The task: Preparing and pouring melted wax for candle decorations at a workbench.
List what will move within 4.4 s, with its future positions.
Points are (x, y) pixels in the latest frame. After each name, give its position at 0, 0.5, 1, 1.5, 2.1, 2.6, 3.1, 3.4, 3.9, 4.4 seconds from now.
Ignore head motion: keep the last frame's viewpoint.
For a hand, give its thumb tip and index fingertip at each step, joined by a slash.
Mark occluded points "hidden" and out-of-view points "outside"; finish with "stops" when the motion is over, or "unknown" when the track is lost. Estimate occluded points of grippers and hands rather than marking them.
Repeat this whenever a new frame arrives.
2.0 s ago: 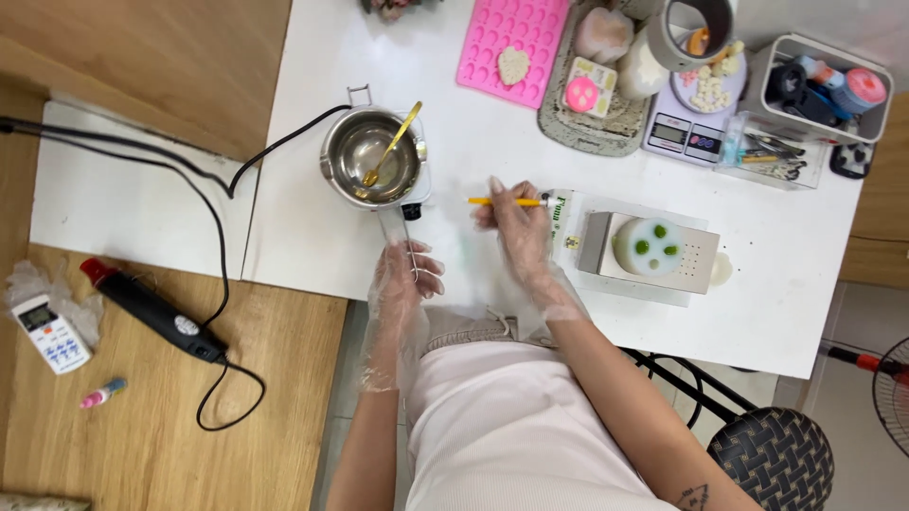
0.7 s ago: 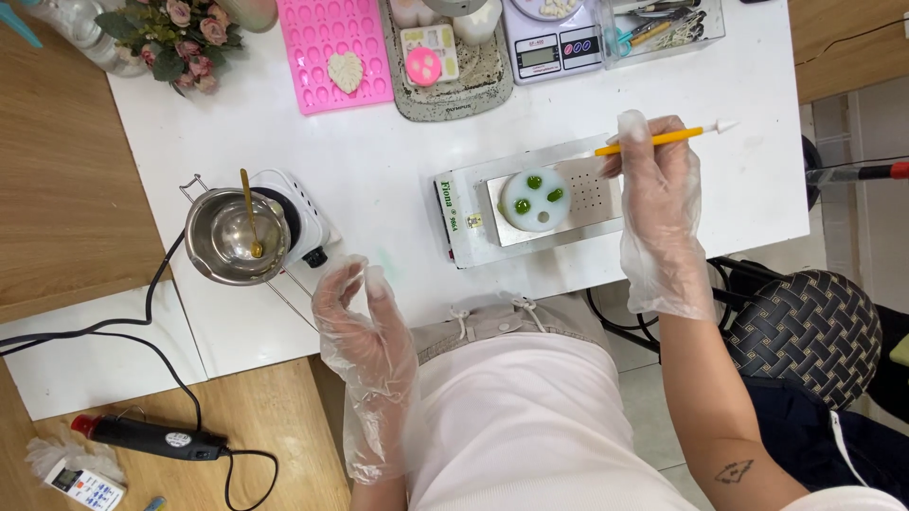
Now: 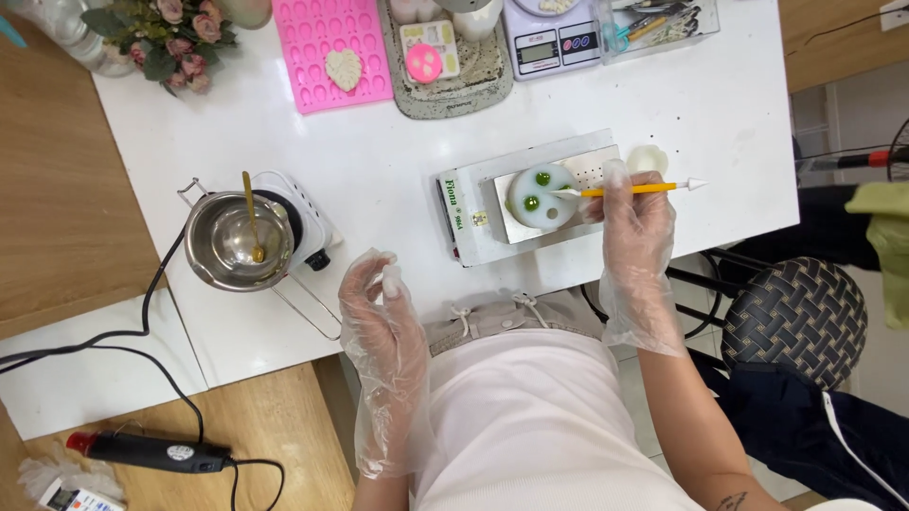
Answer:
yellow sculpting tool with white tips: (631, 189) (601, 171) (599, 188) (598, 177) (576, 151) (573, 150) (590, 142) (576, 157) (356, 227) (338, 257)
left hand: (393, 278)/(374, 256) (392, 288)/(376, 265) (391, 289)/(379, 265) (392, 289)/(381, 267) (397, 290)/(386, 267) (398, 291)/(385, 267) (395, 289)/(383, 266) (335, 317)/(316, 306) (309, 310)/(339, 290) (329, 289)/(358, 284)
right hand: (617, 170)/(612, 190) (583, 160)/(586, 172) (583, 171)/(583, 190) (584, 161)/(585, 178) (554, 145)/(559, 167) (553, 146)/(556, 165) (563, 140)/(567, 165) (551, 139)/(556, 171) (329, 213)/(343, 231) (311, 247)/(330, 260)

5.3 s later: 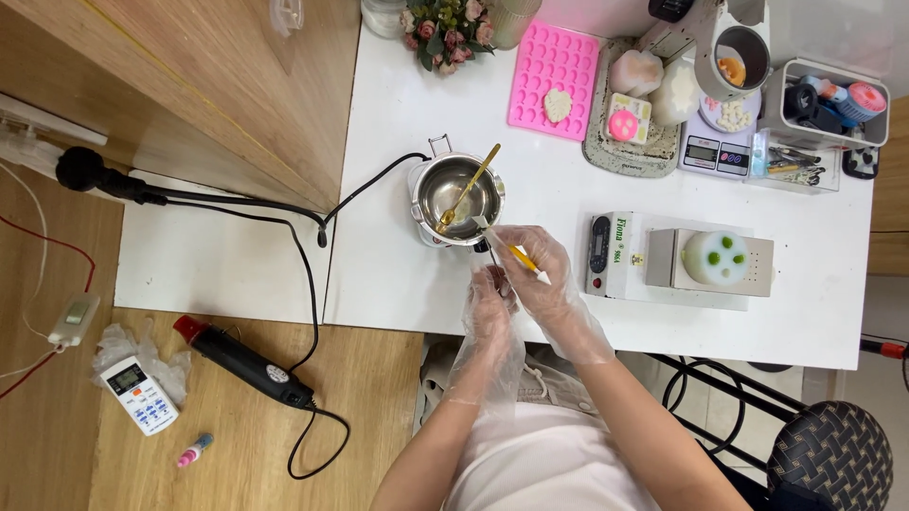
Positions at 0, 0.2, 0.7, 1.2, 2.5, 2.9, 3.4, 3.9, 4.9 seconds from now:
yellow sculpting tool with white tips: (516, 253) (512, 261) (509, 263) (493, 272) (563, 210) (551, 218) (597, 256) (835, 311) (783, 192)
steel melting pot with wire handle: (457, 200) (459, 199) (458, 197) (461, 201) (459, 199) (456, 196) (461, 195) (472, 199) (709, 237)
left hand: (479, 270)/(505, 278) (478, 269)/(505, 276) (478, 268)/(504, 275) (478, 274)/(503, 267) (477, 262)/(510, 275) (473, 261)/(506, 273) (478, 259)/(507, 272) (469, 273)/(487, 275) (647, 408)/(605, 393)
right hand: (500, 244)/(500, 236) (499, 258)/(497, 241) (497, 259)/(495, 239) (491, 279)/(480, 256) (552, 192)/(559, 204) (537, 201)/(542, 213) (585, 241)/(587, 254) (818, 288)/(820, 298) (777, 182)/(763, 195)

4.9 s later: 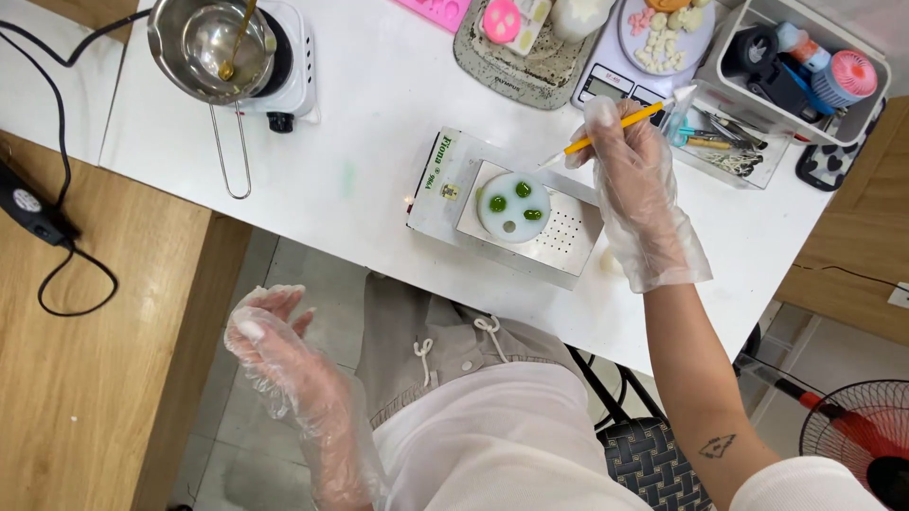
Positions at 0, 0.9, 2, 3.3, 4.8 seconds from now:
yellow sculpting tool with white tips: (615, 126) (586, 127) (533, 123) (558, 107) (553, 112)
left hand: (244, 323)/(265, 304) (282, 313)/(296, 295) (281, 318)/(302, 294) (296, 318)/(313, 297) (312, 314)/(325, 293)
right hand: (603, 107)/(596, 128) (567, 118)/(560, 135) (509, 118)/(515, 143) (542, 97)/(536, 117) (531, 108)/(542, 141)

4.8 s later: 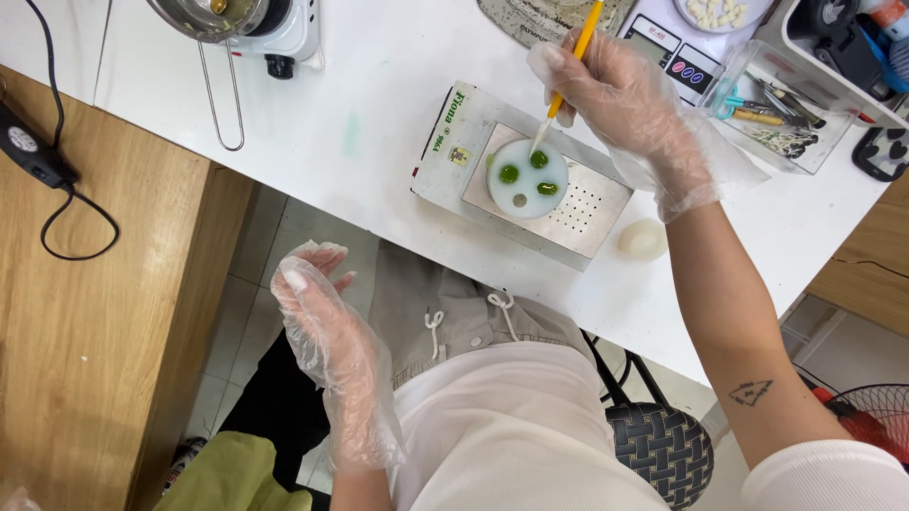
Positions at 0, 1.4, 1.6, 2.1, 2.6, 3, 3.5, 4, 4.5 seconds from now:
yellow sculpting tool with white tips: (574, 60) (371, 87) (276, 88) (192, 72) (196, 95) (178, 38) (101, 63) (141, 105) (134, 122)
steel melting pot with wire handle: (207, 13) (207, 13) (191, 7) outside outside outside (312, 30) (267, 13) outside
left hand: (295, 274)/(314, 253) (249, 129)/(269, 129) (263, 117)/(305, 123) (285, 104)/(328, 96) (288, 109)/(322, 106) (240, 76)/(307, 74) (386, 189)/(404, 173) (357, 170)/(372, 148) (289, 122)/(321, 114)
right hand: (548, 54)/(558, 95) (358, 47)/(354, 77) (255, 67)/(267, 75) (174, 65)/(183, 52) (168, 65)/(186, 71) outside/(163, 40) (104, 64)/(85, 43) (135, 94)/(128, 82) (123, 116)/(120, 98)

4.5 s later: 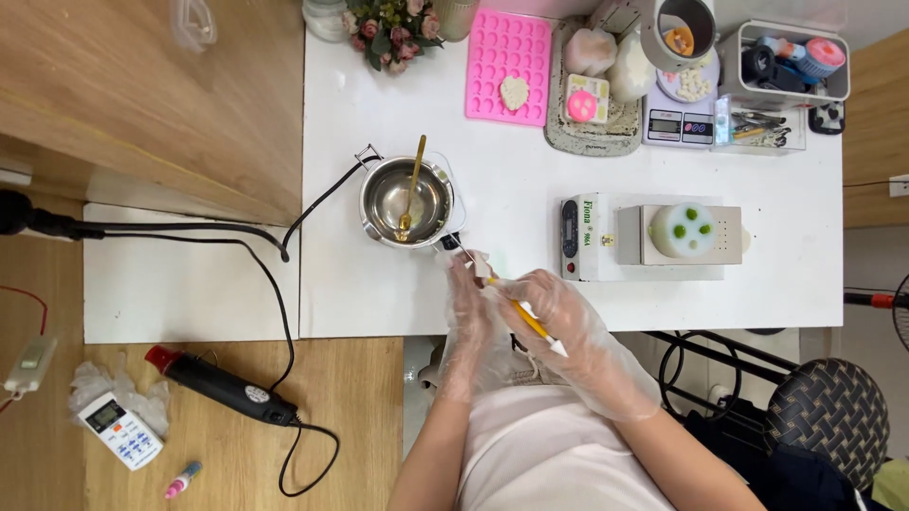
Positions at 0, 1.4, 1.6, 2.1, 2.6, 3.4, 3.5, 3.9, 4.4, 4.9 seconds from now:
yellow sculpting tool with white tips: (518, 308) (703, 314) (706, 313) (713, 278) (716, 252) (719, 253) (713, 254) (704, 257) (703, 256) (683, 267)
steel melting pot with wire handle: (406, 202) (427, 191) stops
left hand: (460, 272)/(470, 256) (481, 307)/(473, 308) (640, 237)/(627, 219) (656, 212)/(659, 200) (656, 192)/(664, 181) (649, 195)/(652, 189) (648, 196)/(649, 190) (646, 198)/(647, 192) (644, 202)/(644, 197) (626, 218)/(620, 227)
right hand: (499, 309)/(506, 296) (693, 307)/(702, 295) (696, 307)/(706, 299) (706, 269)/(716, 267) (711, 240)/(717, 243) (712, 240)/(719, 244) (706, 242)/(712, 247) (701, 243)/(697, 250) (701, 236)/(686, 247) (687, 254)/(672, 259)

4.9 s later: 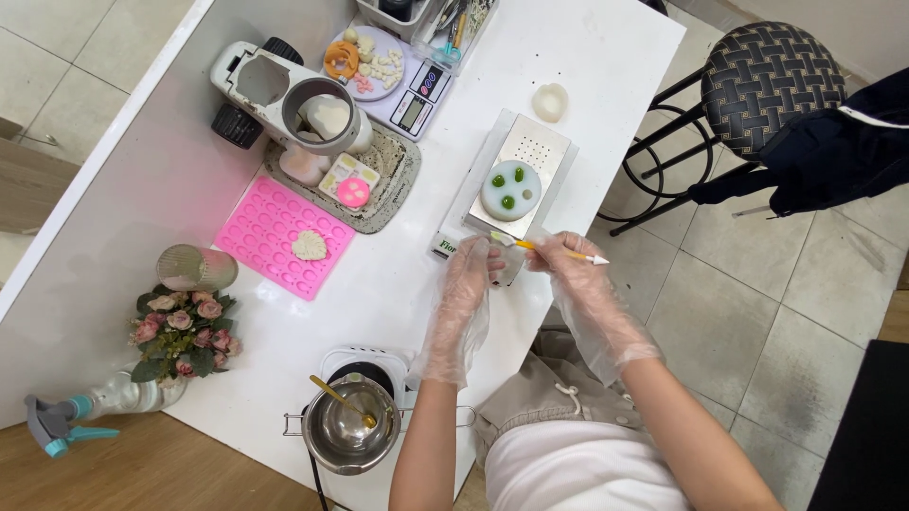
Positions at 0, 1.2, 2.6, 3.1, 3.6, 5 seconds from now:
yellow sculpting tool with white tips: (551, 250) (421, 393) (545, 366) (626, 246) (600, 41) (547, 133)
left hand: (482, 243)/(490, 239) (438, 423)/(460, 397) outside/(437, 510) unknown
right hand: (541, 240)/(539, 250) (422, 391)/(418, 386) (558, 364)/(537, 367) (642, 231)/(621, 250) (627, 27)/(609, 63) (533, 141)/(546, 135)

